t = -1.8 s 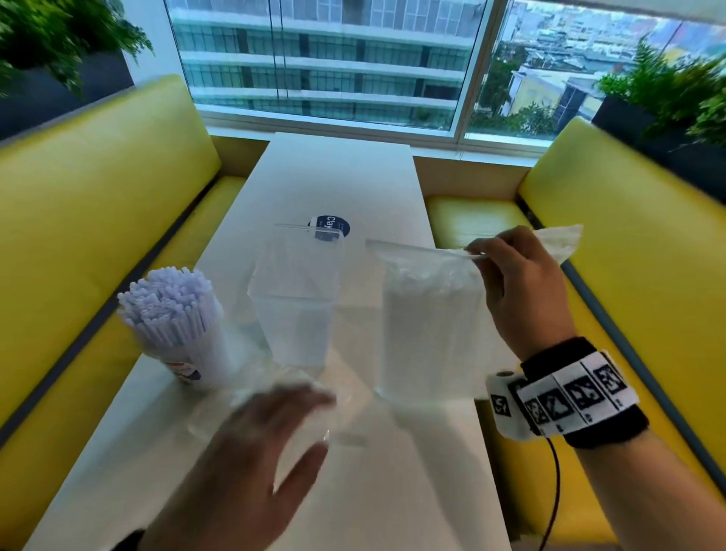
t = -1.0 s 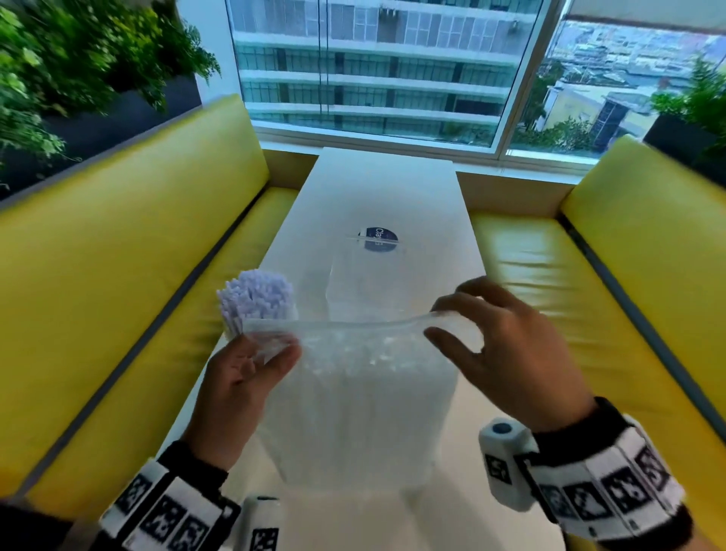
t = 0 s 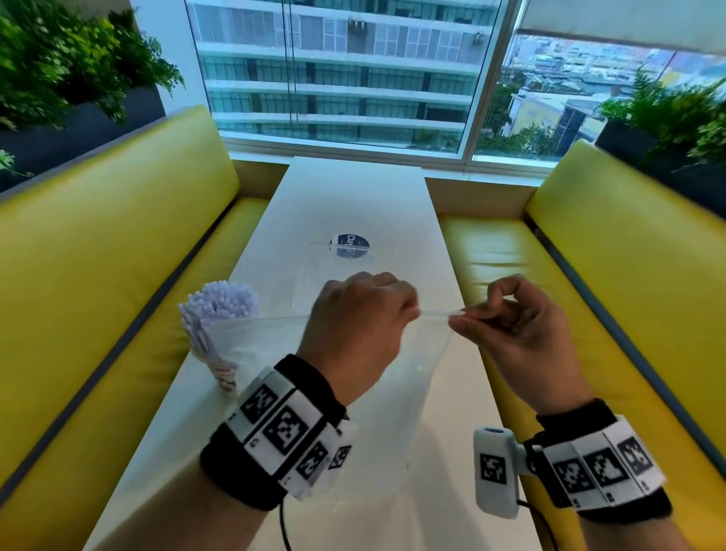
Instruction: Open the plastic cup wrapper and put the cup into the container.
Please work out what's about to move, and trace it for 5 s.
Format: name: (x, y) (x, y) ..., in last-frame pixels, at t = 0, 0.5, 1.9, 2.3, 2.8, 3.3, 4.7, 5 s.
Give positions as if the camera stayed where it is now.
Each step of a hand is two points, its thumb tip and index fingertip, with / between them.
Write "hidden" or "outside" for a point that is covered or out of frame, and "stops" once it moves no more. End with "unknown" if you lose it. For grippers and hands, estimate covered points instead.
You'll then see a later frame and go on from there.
clear plastic bag of wrapped straws: (369, 409) (359, 398) (358, 426) (351, 418) (352, 414) (352, 402) (356, 411) (356, 418)
left hand: (420, 302)/(415, 309) (266, 319)/(263, 313) (296, 390)/(327, 380) (298, 455)/(287, 390) (310, 444)/(307, 400) (328, 419)/(282, 432) (329, 476)/(289, 445) (323, 484)/(300, 440)
right hand: (454, 324)/(489, 311) (481, 315)/(490, 308) (419, 399)/(388, 394) (428, 443)/(410, 392) (404, 408)/(410, 405) (379, 454)/(397, 432) (399, 446)/(400, 451) (405, 447)/(415, 452)

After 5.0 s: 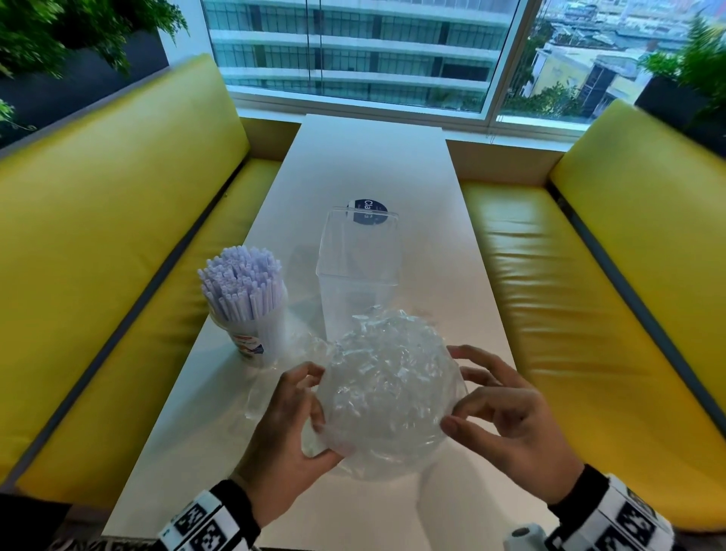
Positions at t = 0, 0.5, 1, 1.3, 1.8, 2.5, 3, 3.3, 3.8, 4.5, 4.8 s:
clear plastic bag of wrapped straws: (388, 392) (391, 394) (393, 393) (390, 401) (389, 397) (394, 372) (382, 382) (376, 378) (373, 378) stops
left hand: (353, 455)/(329, 412) (356, 451)/(336, 394) (358, 447)/(323, 408) (359, 454)/(345, 372) (346, 442)/(349, 368) (377, 470)/(352, 393) (366, 471)/(333, 362) (387, 444)/(358, 380) (375, 424)/(350, 370) (366, 423)/(345, 368) (366, 422)/(346, 364)
right hand: (445, 425)/(453, 430) (462, 385)/(476, 374) (446, 334)/(433, 334) (441, 334)/(439, 353) (454, 384)/(426, 362) (406, 445)/(415, 373) (382, 437)/(389, 380) (382, 449)/(382, 364) (412, 403)/(416, 334) (424, 355)/(432, 332) (421, 327)/(428, 318)

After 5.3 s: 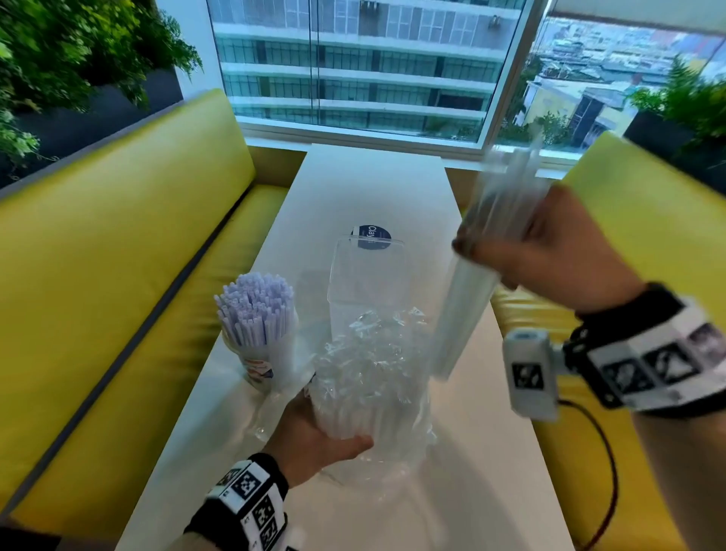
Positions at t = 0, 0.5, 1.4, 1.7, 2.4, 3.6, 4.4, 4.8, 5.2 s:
bunch of clear wrapped straws: (482, 259) (404, 174) (362, 278) (362, 278) (362, 278) hidden hidden hidden hidden
bunch of clear wrapped straws: hidden hidden hidden (418, 357) (428, 320) (372, 277) hidden hidden hidden
bunch of clear wrapped straws: hidden hidden hidden hidden hidden hidden hidden (416, 371) (421, 347)
right hand: (457, 241)/(469, 243) (384, 147)/(403, 152) (425, 376)/(409, 335) (418, 372)/(403, 341) (405, 320)/(413, 308) (391, 240)/(381, 233) (417, 378)/(405, 337) (408, 380)/(406, 358) (411, 351)/(410, 326)

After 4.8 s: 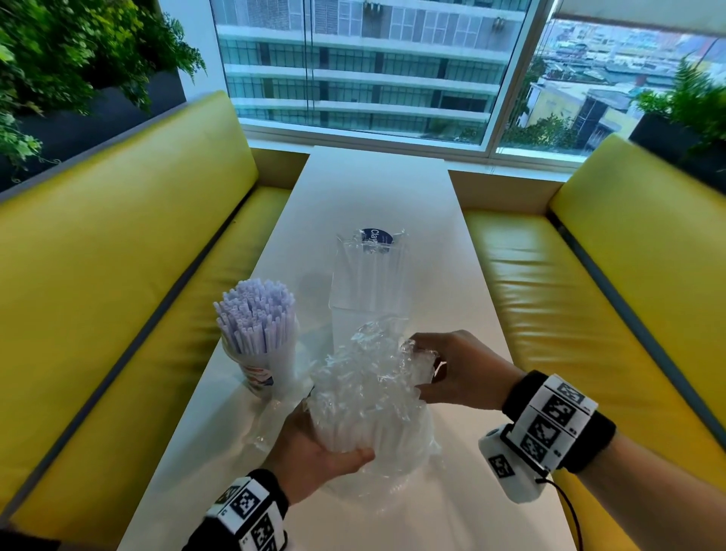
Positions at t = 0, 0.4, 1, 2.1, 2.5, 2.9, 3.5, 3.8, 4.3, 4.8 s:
clear plastic bag of wrapped straws: (372, 409) (373, 408) (372, 408) (357, 413) stops
bunch of clear wrapped straws: (420, 381) (425, 357) (415, 369) (411, 367) (412, 353) (419, 302) (415, 166) (371, 283) hidden hidden
left hand: (374, 461)/(352, 402) (373, 459)/(354, 405) (375, 459)/(353, 405) (360, 458)/(339, 397) (359, 459)/(341, 406) (360, 461)/(341, 404) (363, 456)/(335, 397) (360, 458)/(337, 399) (364, 449)/(342, 398) (363, 449)/(340, 395)
right hand: (411, 391)/(410, 368) (415, 363)/(413, 336) (403, 379)/(407, 354) (399, 383)/(392, 346) (399, 362)/(395, 339) (404, 293)/(400, 286) (406, 131)/(410, 128) (365, 240)/(387, 193) (337, 253)/(338, 237) (356, 258)/(345, 233)

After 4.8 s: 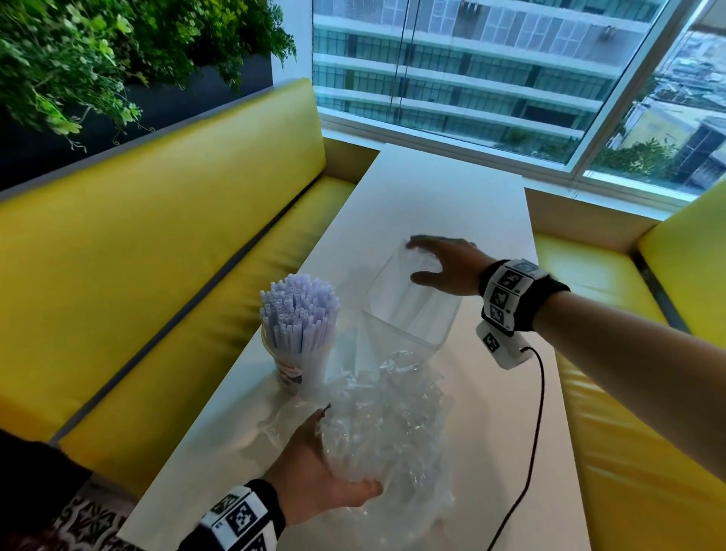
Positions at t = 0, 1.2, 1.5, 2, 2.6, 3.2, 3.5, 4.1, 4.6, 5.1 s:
bunch of clear wrapped straws: hidden hidden hidden hidden hidden hidden (443, 428) (454, 392) (461, 376) (466, 350)
right hand: (413, 272)/(406, 244) (375, 281)/(371, 280) (416, 244)/(417, 236) (458, 315)/(417, 315) (424, 436)/(422, 422) (447, 448)/(416, 397) (421, 449)/(424, 429) (424, 398)/(428, 380) (431, 376)/(436, 352) (438, 350)/(435, 335)

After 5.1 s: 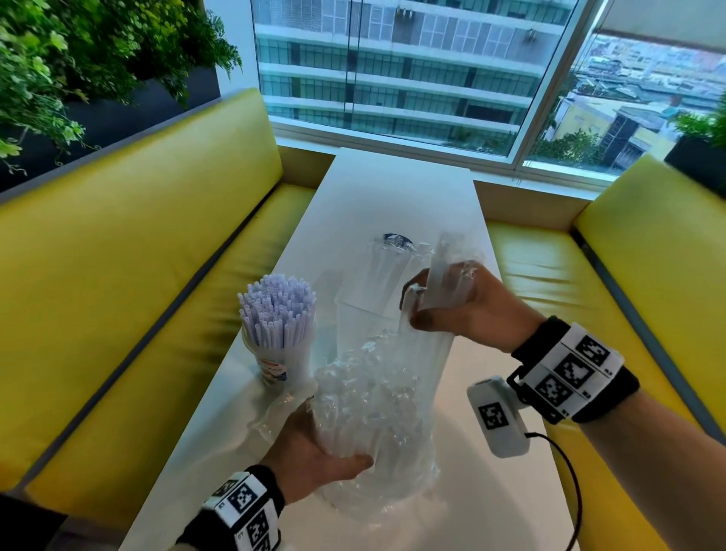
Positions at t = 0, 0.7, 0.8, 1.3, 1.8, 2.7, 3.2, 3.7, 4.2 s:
bunch of clear wrapped straws: (436, 320) (437, 304) (453, 264) (441, 168) (382, 279) hidden hidden hidden hidden
right hand: (412, 322)/(408, 309) (416, 299)/(412, 280) (428, 254)/(427, 232) (435, 130)/(436, 115) (384, 236)/(403, 187) (363, 254)/(344, 217) (385, 242)/(377, 241) (361, 251)/(340, 230) (354, 265)/(356, 256)

